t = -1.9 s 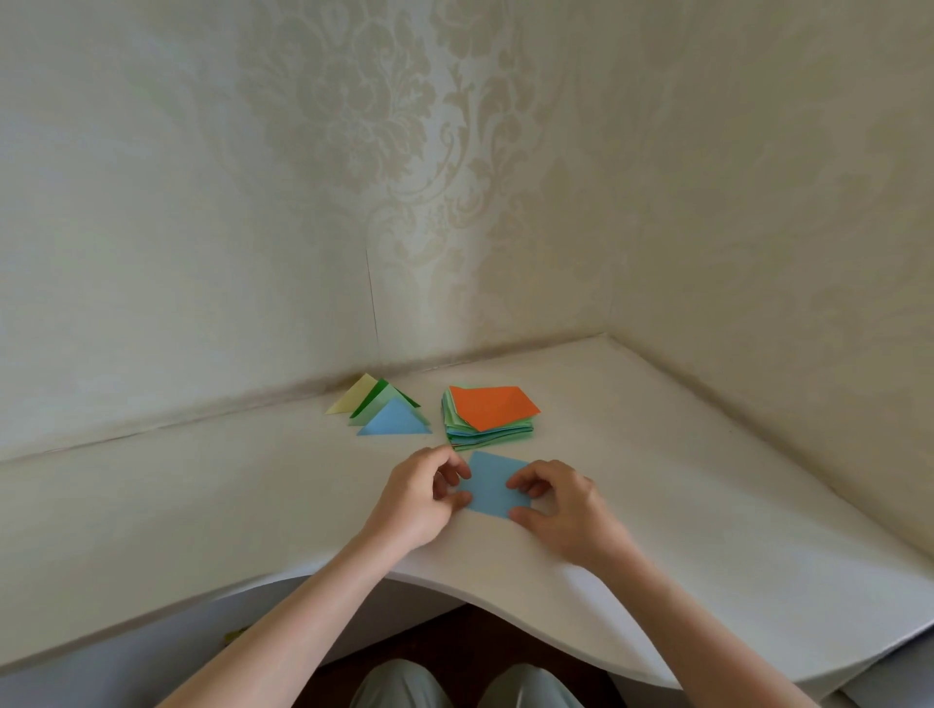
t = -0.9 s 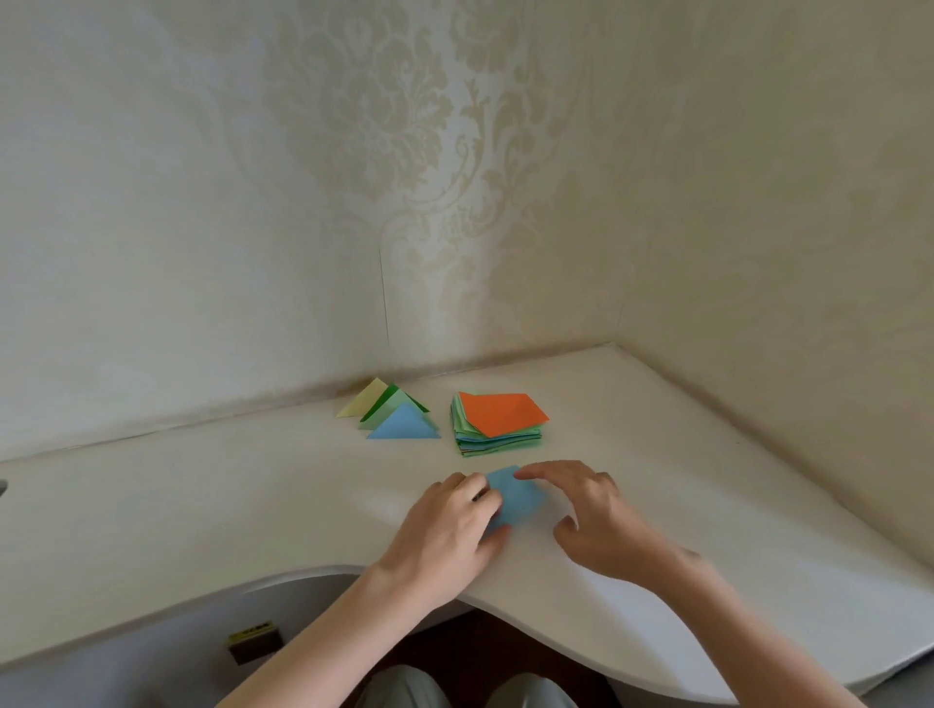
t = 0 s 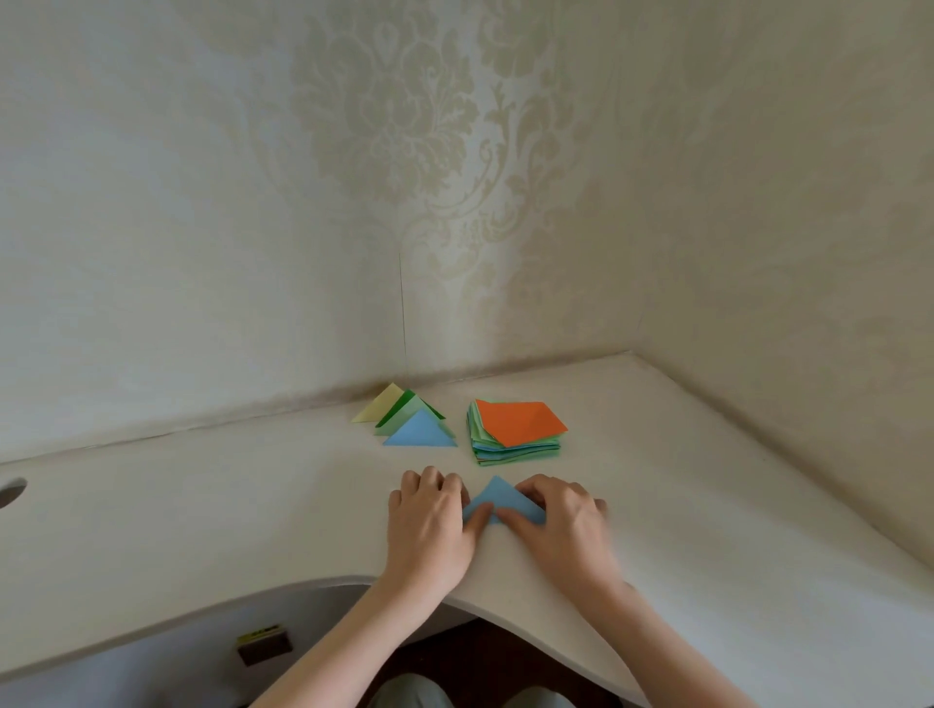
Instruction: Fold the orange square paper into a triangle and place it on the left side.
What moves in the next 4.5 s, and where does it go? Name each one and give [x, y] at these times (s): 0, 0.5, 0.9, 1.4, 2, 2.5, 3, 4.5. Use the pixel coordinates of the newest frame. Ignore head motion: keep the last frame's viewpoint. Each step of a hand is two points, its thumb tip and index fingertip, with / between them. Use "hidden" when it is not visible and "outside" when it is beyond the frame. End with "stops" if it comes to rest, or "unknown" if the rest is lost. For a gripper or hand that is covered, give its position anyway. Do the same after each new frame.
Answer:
blue square paper: [498, 499] [494, 509] [496, 506] [497, 502] [426, 438] stops
orange square paper: [520, 422] [520, 422] [520, 422] [520, 422] [515, 415] [517, 421] [529, 488] [523, 494]
left hand: [491, 493]/[464, 497] [462, 505]/[461, 505] [488, 496]/[477, 476] [483, 495]/[481, 486] [409, 434]/[406, 427] [407, 435]/[405, 435] [499, 517]/[504, 486] [491, 514]/[507, 499]
right hand: [501, 498]/[514, 487] [524, 516]/[523, 490] [528, 514]/[523, 492] [521, 510]/[519, 491] [508, 443]/[507, 450] [517, 438]/[518, 446] [521, 511]/[529, 521] [526, 518]/[533, 527]

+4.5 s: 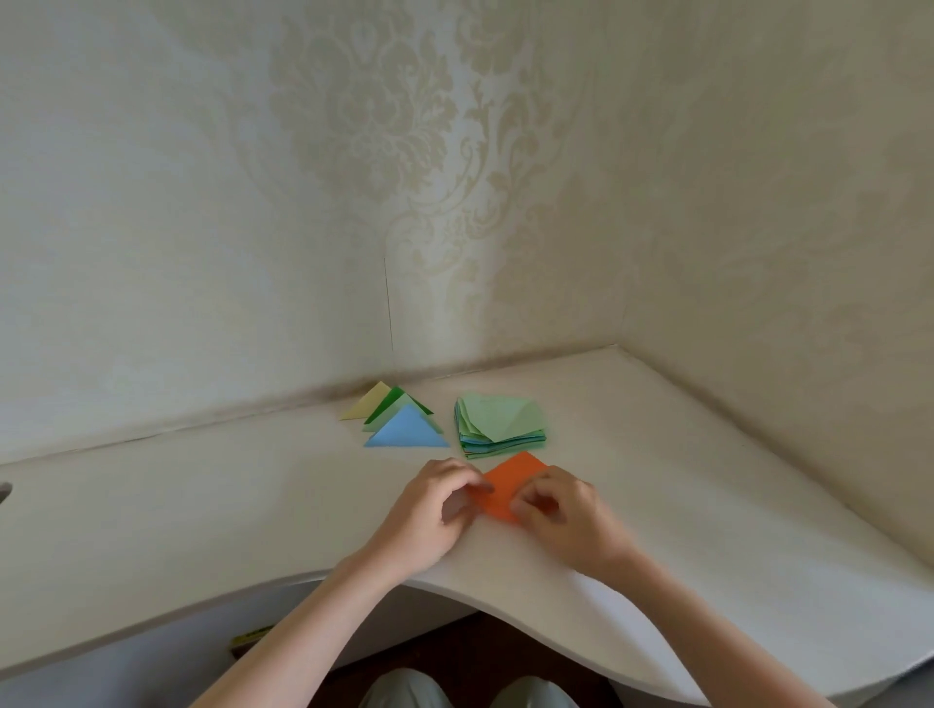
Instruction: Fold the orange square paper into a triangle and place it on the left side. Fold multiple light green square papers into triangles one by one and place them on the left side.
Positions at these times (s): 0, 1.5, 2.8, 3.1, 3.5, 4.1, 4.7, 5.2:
orange square paper: [509, 485] [515, 493] [474, 487] [472, 493] [472, 494] [477, 494] [411, 443] [404, 436]
light green square paper: [502, 416] [502, 416] [502, 416] [502, 416] [502, 416] [502, 416] [492, 407] [517, 481]
left hand: [478, 505]/[493, 490] [479, 501]/[502, 488] [471, 486]/[457, 469] [459, 488]/[449, 466] [431, 495]/[440, 479] [452, 480]/[460, 468] [391, 443]/[391, 432] [446, 459]/[453, 451]
right hand: [513, 508]/[519, 516] [524, 523]/[522, 491] [476, 489]/[486, 474] [476, 495]/[492, 466] [507, 500]/[504, 478] [500, 479]/[502, 463] [509, 430]/[506, 431] [525, 508]/[525, 514]

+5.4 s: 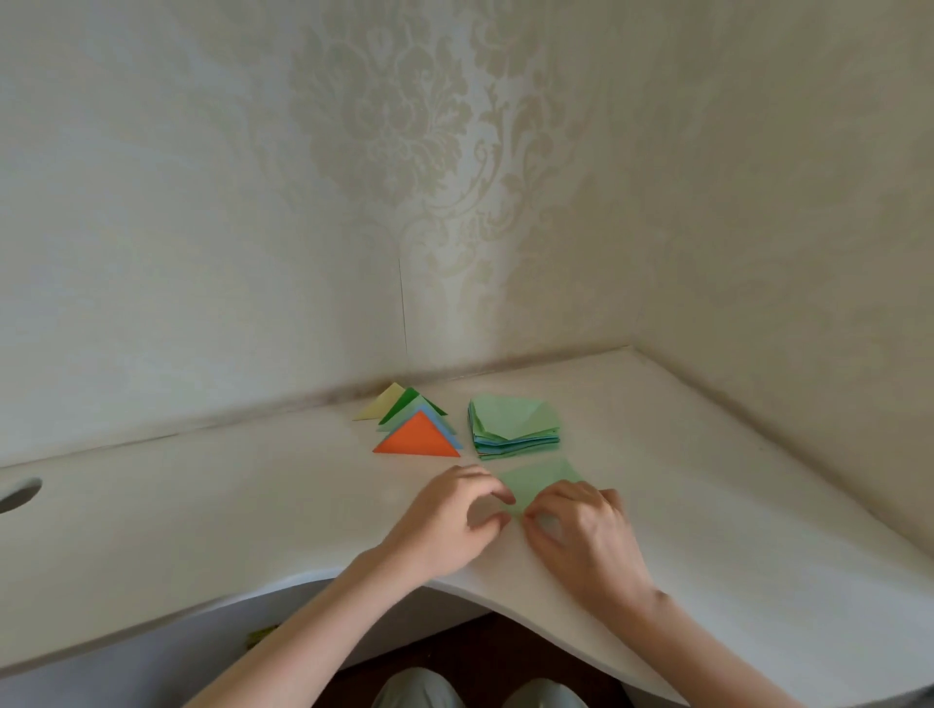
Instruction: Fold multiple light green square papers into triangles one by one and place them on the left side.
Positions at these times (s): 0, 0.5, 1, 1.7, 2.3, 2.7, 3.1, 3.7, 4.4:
light green square paper: [537, 485] [539, 484] [540, 487] [522, 499] [519, 490] [520, 497] [533, 493] [504, 498] [491, 489]
left hand: [505, 507]/[514, 495] [520, 504]/[522, 494] [499, 500]/[518, 494] [497, 517]/[503, 517] [523, 508]/[513, 491] [489, 505]/[500, 490] [536, 514]/[535, 488] [488, 518]/[489, 524] [482, 495]/[472, 475]
right hand: [530, 522]/[530, 526] [515, 510]/[525, 486] [521, 517]/[530, 494] [533, 523]/[538, 513] [524, 514]/[540, 519] [533, 523]/[530, 488] [537, 521]/[533, 486] [534, 513]/[513, 481] [491, 499]/[508, 469]

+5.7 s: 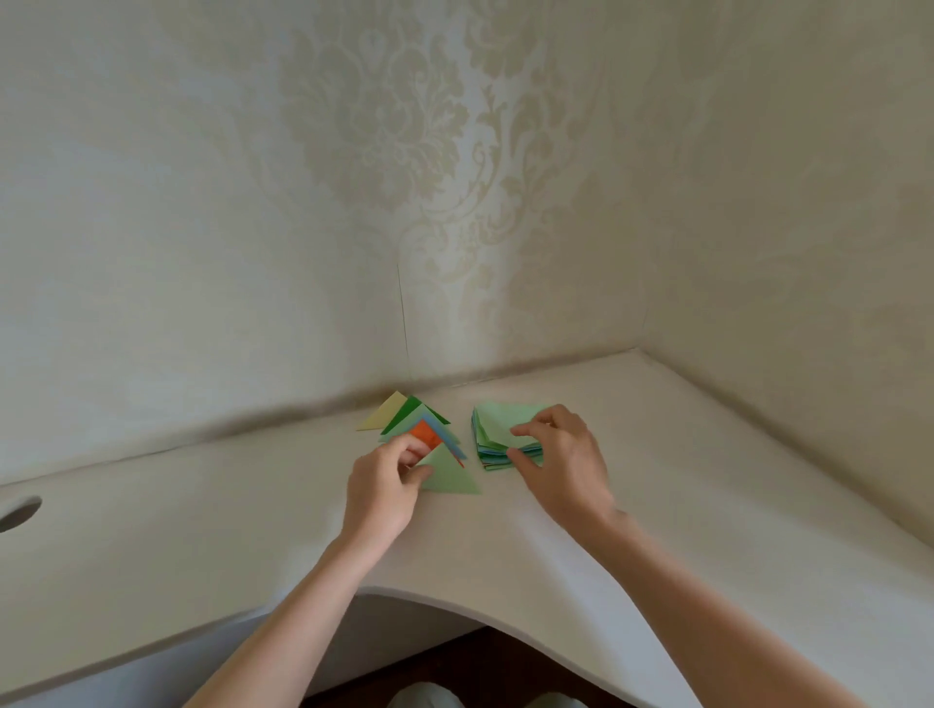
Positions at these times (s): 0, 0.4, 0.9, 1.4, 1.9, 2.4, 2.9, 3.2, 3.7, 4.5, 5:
light green square paper: [445, 474] [428, 457] [422, 451] stops
light green square paper: [509, 422] [502, 420] [539, 464] [556, 505] [553, 504] [545, 507] [537, 509] [543, 506] [543, 499] [550, 506] [520, 511]
left hand: [432, 465]/[430, 456] [413, 459]/[413, 452] [447, 471]/[445, 447] [532, 530]/[527, 528] [536, 518]/[525, 496] [516, 534]/[532, 497] [509, 531]/[517, 527] [519, 514]/[521, 510] [542, 509]/[529, 481] [570, 520]/[548, 494] [508, 528]/[502, 524]
right hand: [515, 448]/[517, 428] [516, 454]/[509, 458] [552, 478]/[556, 480] [547, 534]/[548, 537] [537, 526]/[542, 503] [538, 521]/[546, 521] [554, 535]/[554, 526] [550, 538]/[555, 538] [540, 523]/[559, 518] [579, 528]/[559, 500] [549, 532]/[529, 489]

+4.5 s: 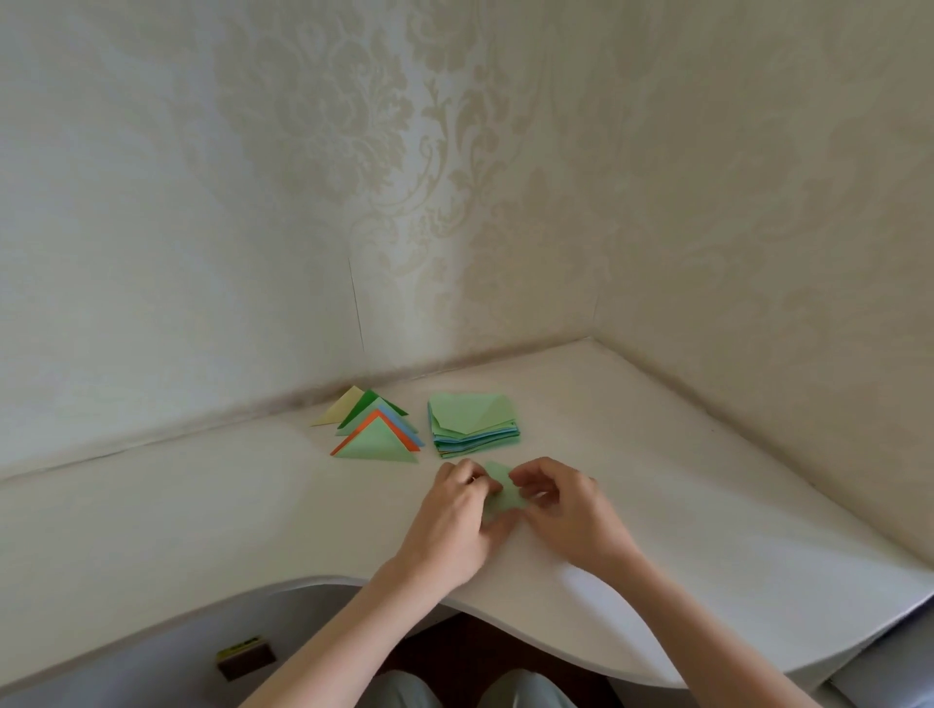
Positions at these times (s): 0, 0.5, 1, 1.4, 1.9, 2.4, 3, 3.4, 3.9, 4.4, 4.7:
light green square paper: [501, 488] [472, 494] [455, 484] [454, 494] [457, 489] [459, 493] [454, 496] [390, 455] [387, 451] [386, 443] [378, 444]
light green square paper: [473, 413] [473, 413] [473, 413] [473, 413] [473, 413] [473, 413] [473, 413] [473, 413] [468, 411] [502, 467] [512, 487]
left hand: [521, 501]/[501, 478] [462, 513]/[457, 509] [458, 490]/[429, 495] [437, 490]/[419, 493] [465, 484]/[446, 456] [454, 490]/[449, 468] [452, 497]/[447, 470] [377, 454]/[376, 445] [364, 458]/[374, 454] [392, 468]/[394, 450] [473, 501]/[475, 478]
right hand: [531, 509]/[511, 483] [501, 513]/[482, 474] [457, 488]/[474, 471] [474, 494]/[482, 471] [479, 493]/[482, 475] [479, 492]/[479, 475] [459, 491]/[466, 480] [463, 433]/[464, 419] [457, 438]/[457, 448] [499, 476]/[503, 478] [507, 515]/[504, 517]

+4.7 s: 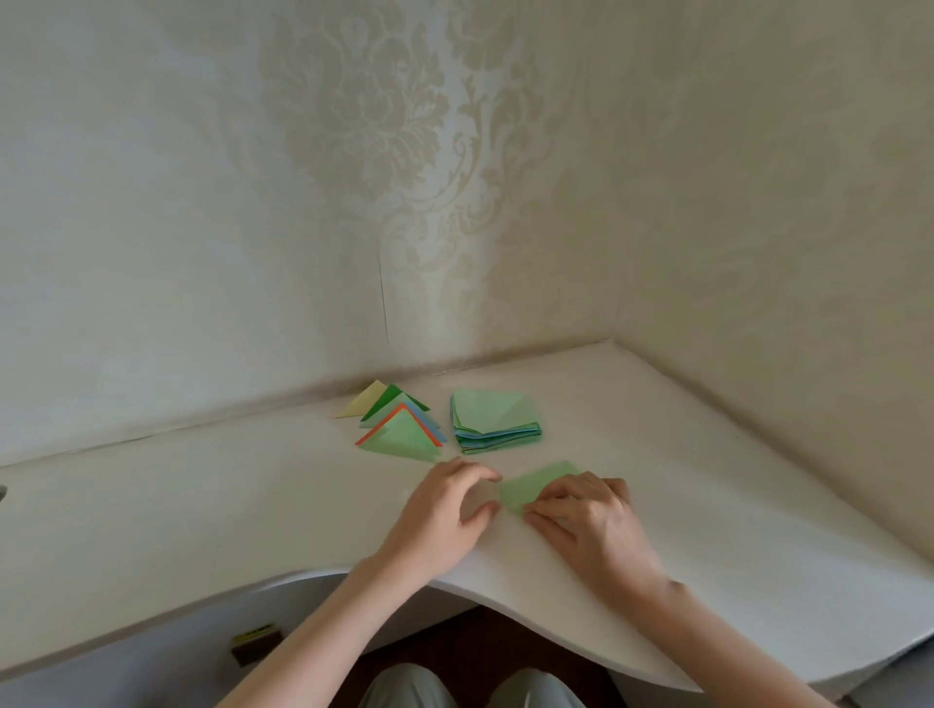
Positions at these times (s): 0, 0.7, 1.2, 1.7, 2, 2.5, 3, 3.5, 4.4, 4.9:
light green square paper: [536, 486] [540, 484] [540, 483] [534, 487] [542, 492] [540, 488] [543, 492] [549, 493] [508, 488] [507, 493]
left hand: [497, 498]/[500, 475] [526, 496]/[521, 491] [512, 502]/[520, 489] [506, 501]/[518, 498] [523, 503]/[528, 499] [542, 497]/[530, 469] [514, 495]/[523, 472] [574, 509]/[543, 482] [502, 491]/[480, 494] [485, 490]/[485, 482]
right hand: [532, 513]/[527, 515] [522, 503]/[533, 485] [528, 504]/[533, 497] [537, 505]/[539, 493] [551, 527]/[551, 522] [539, 506]/[552, 496] [557, 519]/[551, 487] [573, 508]/[553, 474] [521, 494]/[526, 480] [521, 499]/[527, 472]

